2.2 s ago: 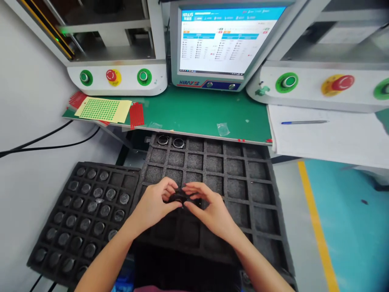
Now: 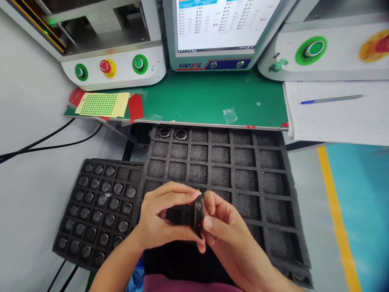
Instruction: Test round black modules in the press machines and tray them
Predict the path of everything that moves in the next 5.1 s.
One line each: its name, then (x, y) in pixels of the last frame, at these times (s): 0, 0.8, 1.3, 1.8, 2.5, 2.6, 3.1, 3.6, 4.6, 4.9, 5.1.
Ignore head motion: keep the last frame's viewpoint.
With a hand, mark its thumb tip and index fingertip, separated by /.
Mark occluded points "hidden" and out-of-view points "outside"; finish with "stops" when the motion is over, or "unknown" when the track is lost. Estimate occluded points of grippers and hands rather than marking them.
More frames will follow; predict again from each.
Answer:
round black module: (199, 216) (190, 209) (196, 213) (199, 212) (190, 216) (190, 219) (191, 228) (190, 206) (196, 112) stops
small red sticker: (202, 222) (194, 205) hidden hidden (186, 200) (187, 204) hidden hidden hidden hidden hidden
left hand: (207, 245)/(202, 197) (196, 210)/(203, 218) (202, 219)/(213, 212) (204, 220)/(215, 209) (181, 196)/(199, 216) (177, 190)/(205, 205) (184, 199)/(196, 225) (184, 189)/(198, 205) (132, 154)/(130, 155) (131, 122)/(135, 126) (132, 123)/(135, 126)
right hand: (205, 219)/(216, 221) (197, 206)/(191, 193) (200, 196)/(189, 192) (200, 204)/(190, 195) (206, 239)/(211, 198) (193, 247)/(211, 205) (193, 253)/(212, 215) (187, 224)/(206, 194) (161, 130)/(161, 131) (135, 124)/(134, 127) (135, 124)/(135, 127)

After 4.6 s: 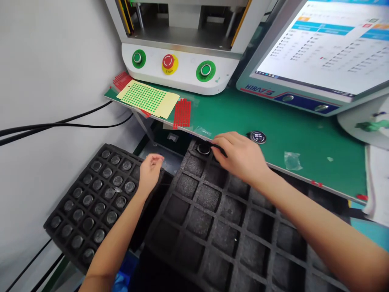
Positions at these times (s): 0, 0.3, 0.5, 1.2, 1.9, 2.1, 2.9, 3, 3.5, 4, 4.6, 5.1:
round black module: (126, 165) (126, 165) (126, 165) (126, 165) (126, 165) (126, 165) (126, 165) (126, 165) (128, 165) (124, 163) (290, 286) outside
small red sticker: hidden hidden hidden hidden hidden hidden (178, 124) (183, 121) (241, 215) (256, 232) (265, 238) (276, 245)
left hand: (165, 157)/(163, 158) (177, 124)/(178, 128) (175, 124)/(177, 129) (177, 125)/(178, 128) (178, 124)/(176, 127) (178, 124)/(177, 127) (178, 123)/(180, 127) (177, 122)/(177, 129) (131, 166)/(126, 165) (132, 159)/(125, 158) outside/(292, 252) outside/(249, 273)
right hand: (214, 146)/(210, 146) (181, 127)/(177, 129) (180, 126)/(177, 129) (179, 124)/(177, 127) (180, 125)/(179, 125) (181, 124)/(180, 124) (181, 122)/(181, 123) (184, 121)/(183, 123) (246, 215)/(244, 221) (265, 232)/(256, 239) (316, 286)/outside outside/(287, 259)

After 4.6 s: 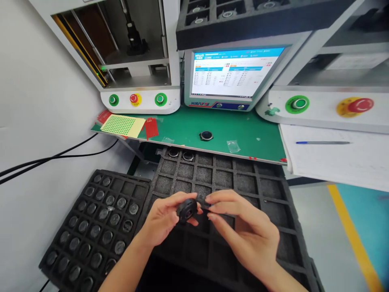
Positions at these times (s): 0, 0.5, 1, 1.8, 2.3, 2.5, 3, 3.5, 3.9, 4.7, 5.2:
round black module: (187, 210) (195, 227) (196, 222) (199, 224) (199, 225) (199, 226) (197, 218) (186, 206) (190, 214) (193, 219) (202, 220)
small red sticker: (196, 199) (194, 198) (190, 193) (205, 232) (202, 232) (202, 232) (193, 214) (186, 199) (191, 206) hidden hidden
left hand: (181, 217)/(194, 196) (188, 217)/(186, 223) (204, 256)/(194, 201) (206, 252)/(204, 206) (207, 246)/(205, 207) (207, 245)/(207, 208) (201, 235)/(205, 203) (181, 203)/(200, 197) (190, 211)/(199, 216) (199, 223)/(205, 229) (206, 224)/(217, 222)
right hand: (209, 211)/(208, 214) (195, 233)/(194, 201) (199, 229)/(191, 196) (203, 233)/(212, 243) (204, 229)/(211, 241) (203, 228)/(211, 242) (200, 217)/(209, 227) (222, 211)/(229, 214) (214, 219)/(217, 211) (198, 216)/(189, 204) (208, 217)/(198, 208)

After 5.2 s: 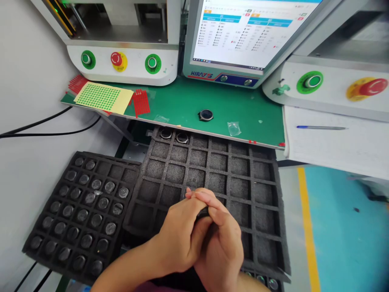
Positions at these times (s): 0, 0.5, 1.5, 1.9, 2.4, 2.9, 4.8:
round black module: (203, 213) (199, 227) (209, 238) hidden (242, 285) (264, 247) (203, 98)
left hand: (207, 216)/(219, 213) (194, 206)/(202, 225) (193, 202)/(201, 224) (194, 227)/(200, 259) unknown
right hand: (209, 208)/(199, 199) (217, 245)/(222, 198) (191, 254)/(218, 221) (188, 291)/(217, 249) unknown

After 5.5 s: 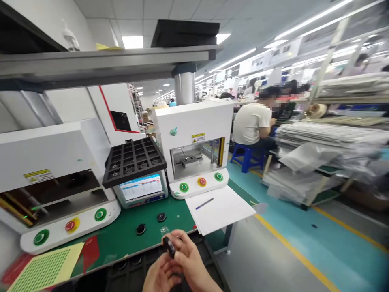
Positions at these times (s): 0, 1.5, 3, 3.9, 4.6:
round black module: (169, 247) (136, 278) (136, 271) (137, 265) (138, 258)
left hand: (163, 257)/(172, 260) outside/(157, 280) outside/(151, 288) outside/(157, 290) outside/(155, 283)
right hand: (173, 258)/(169, 236) (164, 284)/(163, 285) (167, 279)/(163, 281) (164, 291)/outside (163, 282)/(161, 291)

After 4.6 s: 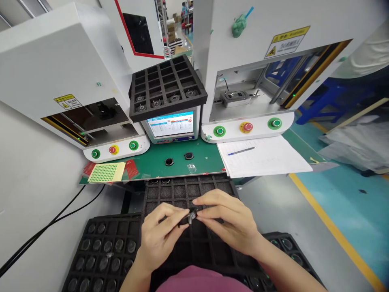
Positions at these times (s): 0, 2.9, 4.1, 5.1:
round black module: (190, 216) (139, 144) (132, 231) hidden
left hand: (183, 221)/(191, 211) (143, 139)/(145, 135) (130, 231)/(134, 228) (119, 133)/(115, 129)
right hand: (202, 214)/(199, 220) (179, 198)/(178, 202) (177, 201)/(180, 202) unknown

